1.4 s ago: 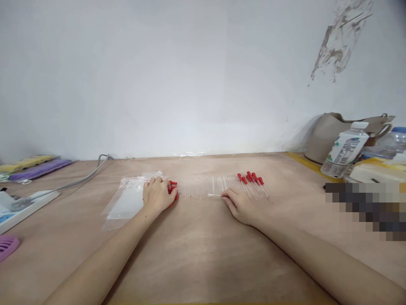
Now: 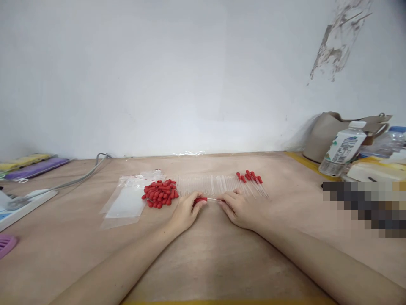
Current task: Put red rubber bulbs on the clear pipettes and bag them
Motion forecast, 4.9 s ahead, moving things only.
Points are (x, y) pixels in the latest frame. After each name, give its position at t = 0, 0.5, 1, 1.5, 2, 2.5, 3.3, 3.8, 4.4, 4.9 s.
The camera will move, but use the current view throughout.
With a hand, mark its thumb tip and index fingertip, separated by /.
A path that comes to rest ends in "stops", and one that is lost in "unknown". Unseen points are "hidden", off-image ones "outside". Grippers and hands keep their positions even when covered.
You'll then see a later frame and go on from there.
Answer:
clear pipette tube: (214, 199) (215, 206) (215, 201) (216, 206) (222, 193) hidden hidden hidden hidden hidden
red rubber bulb: (202, 199) (205, 207) (202, 202) (204, 207) (210, 193) (257, 179) hidden hidden hidden hidden
left hand: (205, 201)/(206, 200) (208, 208)/(210, 211) (207, 205)/(209, 202) (208, 210)/(211, 210) (206, 206)/(206, 194) (205, 208)/(207, 207) (205, 208)/(207, 210) (205, 208)/(207, 209) (173, 180)/(171, 180) (169, 180)/(164, 184)
right hand: (223, 202)/(218, 202) (221, 205)/(215, 209) (223, 204)/(218, 202) (221, 207)/(220, 210) (227, 193)/(225, 197) (249, 179)/(255, 186) (245, 184)/(247, 190) (245, 179)/(249, 186) (227, 201)/(228, 202) (220, 205)/(223, 202)

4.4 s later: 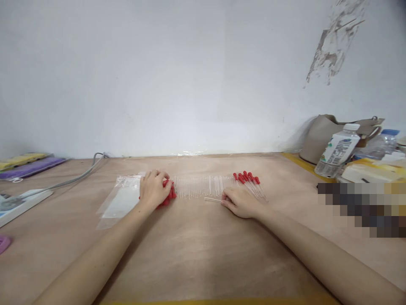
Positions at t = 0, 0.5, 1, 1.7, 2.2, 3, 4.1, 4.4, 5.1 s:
clear pipette tube: (214, 200) (213, 204) (226, 187) (213, 197) (213, 202) (213, 203) (213, 203) (213, 204) (212, 207)
red rubber bulb: hidden (159, 183) (202, 208) (200, 198) (202, 203) (202, 204) (200, 204) (200, 204) (199, 209)
left hand: (171, 180)/(169, 180) (167, 180)/(162, 184) (201, 209)/(202, 208) (202, 199)/(204, 200) (206, 204)/(208, 208) (206, 204)/(209, 207) (205, 206)/(206, 208) (208, 208)/(208, 210) (209, 212)/(209, 218)
right hand: (224, 201)/(225, 202) (218, 206)/(221, 203) (230, 189)/(230, 192) (220, 200)/(216, 201) (219, 203)/(213, 204) (222, 203)/(213, 204) (222, 204)/(219, 205) (218, 205)/(216, 207) (217, 208)/(218, 212)

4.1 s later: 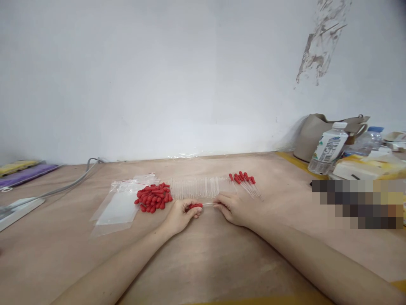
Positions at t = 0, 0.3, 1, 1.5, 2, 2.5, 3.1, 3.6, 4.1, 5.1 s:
clear pipette tube: (209, 205) (209, 206) (208, 209) (207, 210) (226, 180) hidden hidden hidden hidden hidden
red rubber bulb: (196, 206) (197, 207) (196, 212) (195, 211) (216, 173) (246, 177) hidden hidden hidden hidden
left hand: (202, 208)/(203, 210) (204, 210)/(204, 212) (205, 214)/(205, 220) (203, 213)/(206, 218) (199, 208)/(197, 197) (201, 211)/(201, 209) stops
right hand: (217, 205)/(215, 207) (214, 206)/(212, 209) (213, 209)/(214, 213) (208, 208)/(209, 216) (226, 182)/(225, 187) (243, 180)/(247, 184) (233, 185)/(239, 193) (244, 178)/(249, 184) (256, 183)/(260, 183) (239, 180)/(243, 184)

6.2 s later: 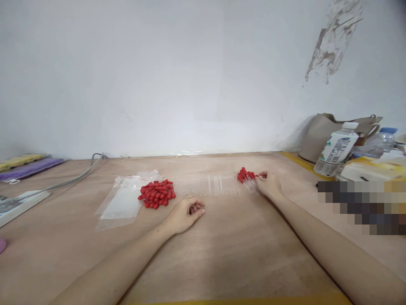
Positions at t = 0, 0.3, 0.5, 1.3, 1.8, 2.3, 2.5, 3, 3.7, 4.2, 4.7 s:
clear pipette tube: hidden hidden hidden (224, 186) (222, 187) (216, 195) (212, 197) (211, 201) (212, 206) stops
red rubber bulb: hidden hidden hidden hidden hidden (197, 199) (200, 199) (200, 200) (201, 208) stops
left hand: (205, 210)/(205, 208) (204, 211)/(205, 208) (204, 211)/(205, 208) (168, 185)/(165, 187) (170, 176)/(168, 178) (202, 199)/(197, 200) (200, 201)/(200, 192) (201, 201)/(204, 201) (207, 210)/(207, 211) (205, 207)/(206, 207) (206, 210)/(207, 210)
right hand: (258, 178)/(259, 176) (239, 181)/(243, 189) (238, 181)/(242, 189) (228, 190)/(222, 186) (228, 190)/(220, 187) (222, 197)/(218, 197) (219, 201)/(215, 200) (217, 205)/(211, 203) (219, 207)/(210, 208) (220, 204)/(216, 206) (215, 207)/(213, 210)

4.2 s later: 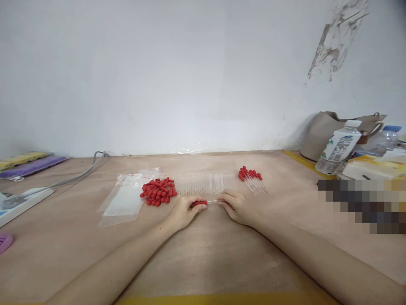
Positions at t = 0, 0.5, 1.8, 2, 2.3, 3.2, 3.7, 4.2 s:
red rubber bulb: (200, 202) (200, 205) (259, 175) (259, 176) hidden hidden hidden hidden
clear pipette tube: hidden hidden hidden hidden hidden hidden (230, 183) (223, 192)
red rubber bulb: hidden hidden hidden hidden hidden hidden (153, 173) (202, 206)
left hand: (206, 205)/(208, 205) (207, 208)/(208, 208) (202, 205)/(205, 204) (202, 205)/(205, 204) (202, 205)/(205, 205) (164, 176)/(164, 176) (161, 176)/(158, 175) (206, 207)/(208, 203)
right hand: (221, 202)/(217, 204) (216, 205)/(214, 207) (256, 177)/(259, 181) (256, 177)/(259, 180) (240, 178)/(243, 182) (238, 181)/(239, 183) (235, 186)/(227, 182) (229, 194)/(225, 194)

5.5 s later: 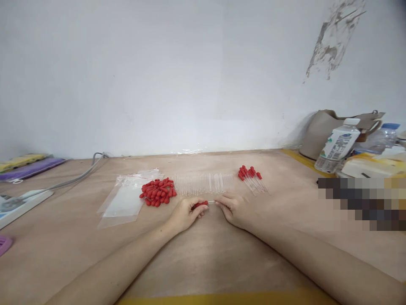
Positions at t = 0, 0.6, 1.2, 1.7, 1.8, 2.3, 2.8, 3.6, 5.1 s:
clear pipette tube: (213, 202) (212, 202) (212, 204) (211, 206) (211, 206) (221, 185) hidden hidden hidden
red rubber bulb: (202, 204) (200, 203) (199, 206) (200, 207) (200, 208) (209, 182) (258, 174) hidden hidden
left hand: (208, 206)/(209, 208) (206, 206)/(207, 207) (207, 209)/(209, 210) (209, 210)/(209, 211) (209, 210)/(209, 211) (203, 205)/(199, 187) (202, 205)/(203, 194) (203, 206)/(204, 202) (163, 191)/(163, 191)
right hand: (219, 203)/(214, 204) (220, 203)/(217, 204) (217, 205)/(216, 207) (215, 206)/(216, 212) (214, 206)/(215, 212) (226, 186)/(224, 189) (254, 175)/(258, 179) (239, 183)/(242, 188) (232, 182)/(232, 182)

